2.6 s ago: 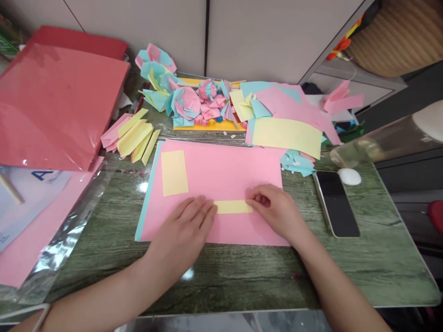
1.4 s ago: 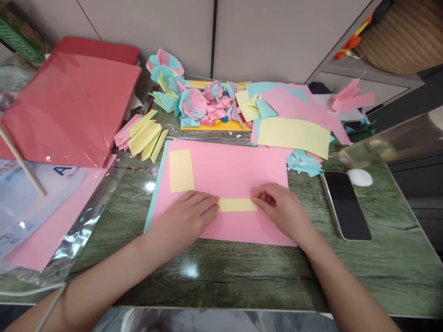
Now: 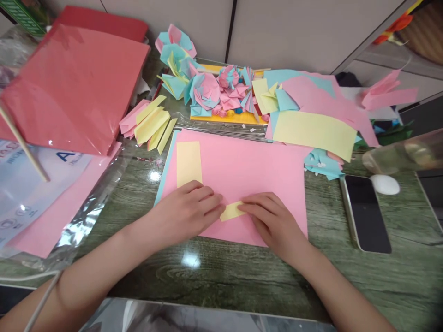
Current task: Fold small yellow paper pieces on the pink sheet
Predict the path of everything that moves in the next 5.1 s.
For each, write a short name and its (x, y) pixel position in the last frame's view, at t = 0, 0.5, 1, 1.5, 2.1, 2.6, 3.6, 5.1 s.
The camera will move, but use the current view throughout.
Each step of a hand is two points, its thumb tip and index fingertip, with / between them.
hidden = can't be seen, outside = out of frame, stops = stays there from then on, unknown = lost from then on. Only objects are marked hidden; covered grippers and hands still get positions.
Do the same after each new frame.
folded yellow paper strip: (233, 210) (235, 210) (237, 209) (235, 210) (242, 206) stops
left hand: (216, 213)/(224, 208) (219, 215)/(226, 213) (220, 214)/(232, 209) (221, 216)/(226, 215) (226, 208)/(223, 209) (200, 248)/(229, 220) (194, 243)/(221, 215) (196, 243)/(223, 215)
right hand: (253, 215)/(237, 207) (252, 217)/(237, 208) (251, 217)/(238, 208) (251, 218)/(238, 208) (258, 225)/(230, 213) (259, 227)/(233, 213) (256, 229)/(234, 212) (255, 230)/(235, 212)

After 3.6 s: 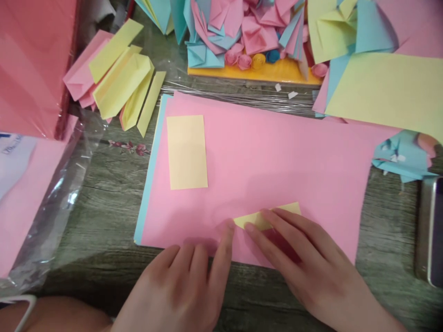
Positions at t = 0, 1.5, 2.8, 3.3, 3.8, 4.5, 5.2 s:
folded yellow paper strip: (264, 219) (265, 218) (268, 219) (268, 222) (251, 213) (270, 228) (266, 226)
left hand: (195, 270)/(233, 233) (197, 270)/(236, 233) (198, 267)/(233, 228) (196, 256)/(230, 226) (243, 288)/(253, 273) (253, 287)/(269, 233) (251, 276)/(267, 232)
right hand: (282, 253)/(252, 230) (282, 256)/(254, 229) (280, 258)/(254, 239) (271, 254)/(252, 241) (284, 244)/(254, 238) (296, 223)/(284, 193) (300, 226)/(289, 195)

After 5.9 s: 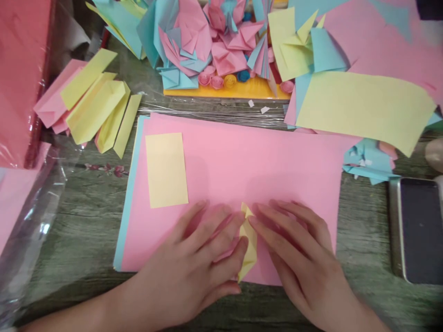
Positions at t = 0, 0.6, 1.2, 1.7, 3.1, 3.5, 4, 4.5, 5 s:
left hand: (239, 287)/(248, 244) (239, 281)/(248, 242) (238, 279)/(249, 241) (241, 280)/(249, 243) (243, 282)/(249, 242) (246, 282)/(248, 246) (246, 270)/(244, 223) (242, 267)/(244, 226) (240, 268)/(241, 227)
right hand: (275, 246)/(254, 223) (268, 255)/(249, 231) (276, 255)/(251, 233) (272, 254)/(251, 235) (273, 256)/(252, 235) (271, 252)/(251, 233) (267, 251)/(248, 233) (269, 244)/(251, 230) (270, 235)/(254, 222)

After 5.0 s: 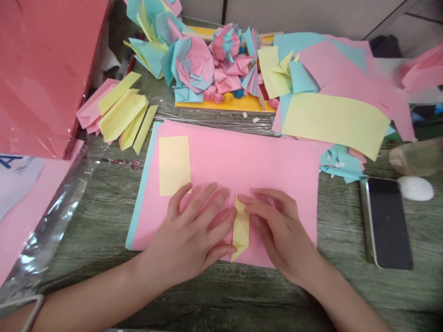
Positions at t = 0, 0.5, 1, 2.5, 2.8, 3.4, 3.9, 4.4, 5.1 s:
folded yellow paper strip: (241, 228) (240, 230) (235, 230) (235, 222) (236, 222) (238, 214) stops
large pink paper sheet: (233, 189) (233, 189) (233, 189) (244, 195) stops
left hand: (234, 246)/(235, 213) (235, 246)/(237, 213) (229, 237)/(236, 213) (227, 237)/(239, 209) (226, 238)/(237, 210) (205, 227)/(212, 222) (210, 229)/(221, 219) (206, 226)/(213, 222) (206, 220)/(218, 221)
right hand: (260, 220)/(245, 208) (258, 221)/(246, 212) (265, 221)/(245, 215) (251, 217)/(245, 208) (240, 226)/(241, 207) (271, 213)/(267, 208) (265, 219)/(259, 208) (260, 219)/(256, 211) (259, 216)/(256, 211)

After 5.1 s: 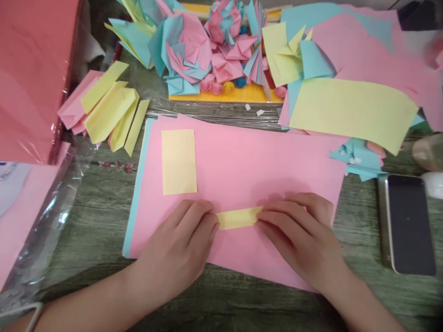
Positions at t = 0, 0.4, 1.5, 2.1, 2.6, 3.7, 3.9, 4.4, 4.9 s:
left hand: (207, 227)/(219, 227) (216, 220)/(220, 219) (215, 217)/(210, 220) (214, 218)/(210, 223) (211, 219)/(208, 220) (212, 222)/(219, 209) (231, 267)/(244, 250) (244, 283)/(245, 239) (246, 283)/(247, 239)
right hand: (264, 221)/(260, 216) (262, 215)/(260, 213) (257, 210)/(260, 211) (258, 209)/(260, 210) (257, 210)/(261, 211) stops

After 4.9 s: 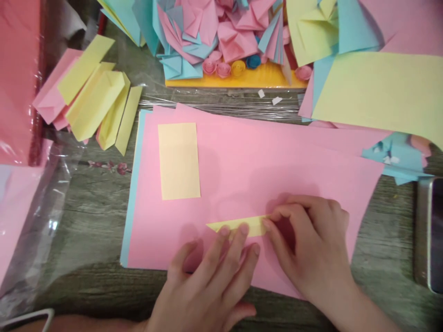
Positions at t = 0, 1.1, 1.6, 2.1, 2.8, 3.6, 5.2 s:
folded yellow paper strip: (240, 226) (241, 225) (242, 226) (241, 224) (242, 226) (246, 242) (239, 231)
left hand: (256, 300)/(258, 250) (259, 300)/(260, 246) (248, 290)/(243, 250) (257, 307)/(256, 250) (262, 323)/(251, 254) (226, 266)/(238, 251) unknown
right hand: (270, 221)/(275, 217) (275, 225)/(276, 220) (275, 224)/(273, 218) (274, 224)/(275, 219) (276, 224)/(277, 221) outside/(314, 316) (225, 250)/(213, 227)

